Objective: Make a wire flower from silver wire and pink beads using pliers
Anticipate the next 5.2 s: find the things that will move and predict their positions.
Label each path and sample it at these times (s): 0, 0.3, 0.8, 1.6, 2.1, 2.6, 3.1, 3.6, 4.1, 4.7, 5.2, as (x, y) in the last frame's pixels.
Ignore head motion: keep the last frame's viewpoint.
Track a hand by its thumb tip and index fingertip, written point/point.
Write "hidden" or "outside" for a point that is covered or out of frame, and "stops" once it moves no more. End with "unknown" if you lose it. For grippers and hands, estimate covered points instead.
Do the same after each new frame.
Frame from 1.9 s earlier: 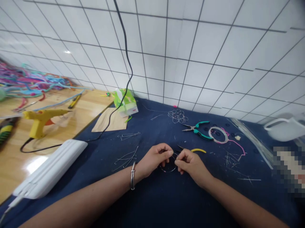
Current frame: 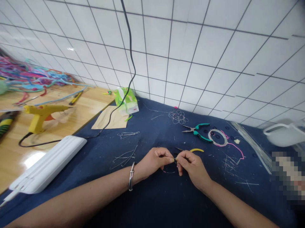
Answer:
left hand: (174, 159)/(173, 162) (174, 159)/(173, 162) (172, 154)/(171, 157) (172, 155)/(171, 157) (172, 152)/(171, 155) (171, 153)/(171, 155) (172, 156)/(172, 158) (174, 160)/(173, 163) stops
right hand: (179, 157)/(179, 162) (179, 157)/(178, 161) (181, 155)/(176, 158) (177, 163)/(178, 167) (175, 168)/(175, 165) (176, 165)/(175, 164) (177, 164)/(177, 167) (178, 160)/(177, 164) stops

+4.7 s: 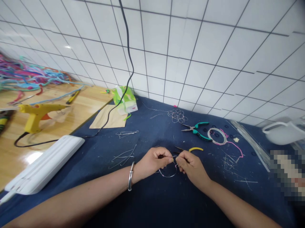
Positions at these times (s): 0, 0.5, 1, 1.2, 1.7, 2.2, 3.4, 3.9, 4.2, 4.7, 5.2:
silver wire ring with petal loops: (168, 168) (167, 169) (168, 164) (171, 161) (166, 148) (161, 142) (126, 117) (110, 107) (108, 105) (110, 107) (110, 109)
left hand: (173, 160)/(172, 162) (174, 161)/(172, 163) (171, 151)/(171, 158) (169, 149)/(172, 155) (162, 145)/(163, 144) (157, 138)/(157, 139) (118, 111)/(119, 116) (100, 102)/(104, 108) (98, 100)/(103, 106) (101, 102)/(105, 108) (100, 105)/(103, 111)
right hand: (178, 158)/(180, 165) (177, 159)/(179, 166) (178, 156)/(178, 160) (181, 153)/(181, 158) (174, 137)/(173, 141) (164, 155)/(169, 136) (136, 153)/(132, 151) (121, 133)/(124, 133) (123, 132)/(126, 131) (122, 132)/(124, 132) (120, 134)/(121, 135)

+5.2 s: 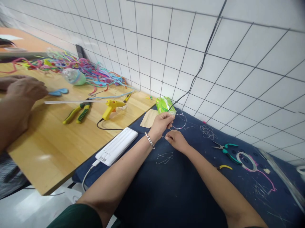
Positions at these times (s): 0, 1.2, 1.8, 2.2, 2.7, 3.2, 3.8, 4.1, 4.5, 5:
silver wire ring with petal loops: (179, 121) (183, 128) (214, 165) (220, 166) (209, 171) (210, 173) (212, 172) (211, 176) stops
yellow-handled pliers: (220, 168) (220, 168) (220, 168) (220, 168) (220, 168) (220, 168) (211, 166) (213, 168) stops
short silver wire piece: (165, 137) (180, 140) (218, 165) (223, 164) (218, 166) (217, 167) (219, 165) (219, 167) (220, 167) (221, 169)
left hand: (175, 117)/(173, 121) (180, 122)/(178, 126) (217, 159)/(214, 161) (220, 160)/(219, 160) (220, 169)/(217, 165) (216, 166)/(216, 167) (216, 165)/(217, 168) (218, 170)/(217, 171) stops
right hand: (167, 138)/(167, 139) (184, 139)/(183, 139) (224, 168)/(222, 167) (228, 167)/(227, 168) (221, 170)/(219, 171) (221, 171)/(219, 172) (226, 169)/(219, 167) (225, 175)/(218, 171) (226, 177)/(221, 174) (226, 177)/(222, 174)

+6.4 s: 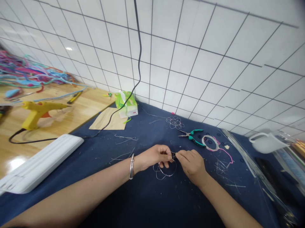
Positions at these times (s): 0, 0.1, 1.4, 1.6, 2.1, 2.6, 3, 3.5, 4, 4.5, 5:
silver wire ring with petal loops: (166, 168) (166, 167) (164, 169) (164, 170) (164, 167) (165, 162) (166, 158) (165, 154) (164, 151) (167, 166) (169, 166)
yellow-handled pliers: (180, 156) (180, 155) (179, 156) (179, 157) (184, 158) (183, 157) (193, 154) (194, 161) (183, 160) (187, 156) (188, 160)
short silver wire piece: (175, 155) (175, 154) (175, 156) (175, 157) (176, 153) (176, 145) (176, 142) (172, 137) (169, 133) (177, 153) (179, 146)
left hand: (173, 158)/(172, 159) (172, 157)/(172, 158) (171, 161)/(172, 160) (171, 161)/(171, 163) (169, 158)/(169, 160) (170, 151)/(170, 154) (170, 148)/(169, 151) (167, 144)/(167, 148) (165, 141)/(166, 145) (173, 156)/(173, 159) (173, 153)/(172, 156)
right hand: (181, 158)/(176, 155) (181, 157)/(176, 155) (180, 157)/(176, 157) (179, 158)/(176, 158) (184, 154)/(183, 153) (184, 159)/(182, 159) (193, 147)/(187, 143) (192, 154)/(184, 144) (183, 159)/(176, 150) (180, 158)/(178, 153) (182, 159)/(181, 154)

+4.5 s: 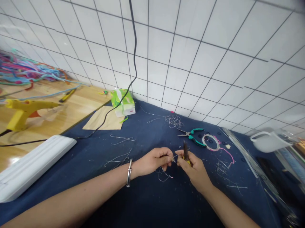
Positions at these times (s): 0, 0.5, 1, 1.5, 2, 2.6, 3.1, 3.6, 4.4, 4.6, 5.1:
silver wire ring with petal loops: (166, 170) (168, 170) (168, 178) (166, 175) (165, 176) (167, 174) (166, 172) (166, 171) (167, 169) (167, 168) (167, 170)
short silver wire piece: (177, 156) (179, 148) (181, 161) (179, 160) stops
left hand: (172, 159)/(172, 162) (172, 156)/(172, 159) (175, 167)/(174, 169) (174, 163)/(174, 166) (173, 163)/(173, 167) (173, 164)/(174, 166) (172, 164)/(175, 166) (173, 163)/(175, 167) stops
right hand: (180, 160)/(178, 155) (182, 162)/(181, 157) (182, 163)/(179, 161) (180, 160)/(179, 160) (181, 158)/(178, 160) (182, 157)/(180, 159) (182, 157)/(181, 160) (182, 156)/(180, 159) (183, 157)/(181, 160) stops

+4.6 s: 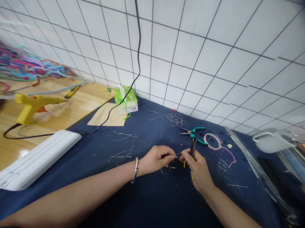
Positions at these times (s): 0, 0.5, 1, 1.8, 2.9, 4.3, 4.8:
yellow-handled pliers: (192, 155) (193, 156) (190, 157) (189, 156) (184, 159) stops
short silver wire piece: (180, 154) (181, 155) (180, 155) (179, 146) (176, 141) (172, 141) (171, 144)
left hand: (175, 157)/(175, 161) (175, 158)/(176, 163) (176, 158)/(175, 162) (172, 150)/(172, 157) stops
right hand: (186, 153)/(183, 154) (187, 153)/(185, 156) (184, 153)/(182, 156) (188, 155)/(185, 153) (183, 158)/(181, 154) stops

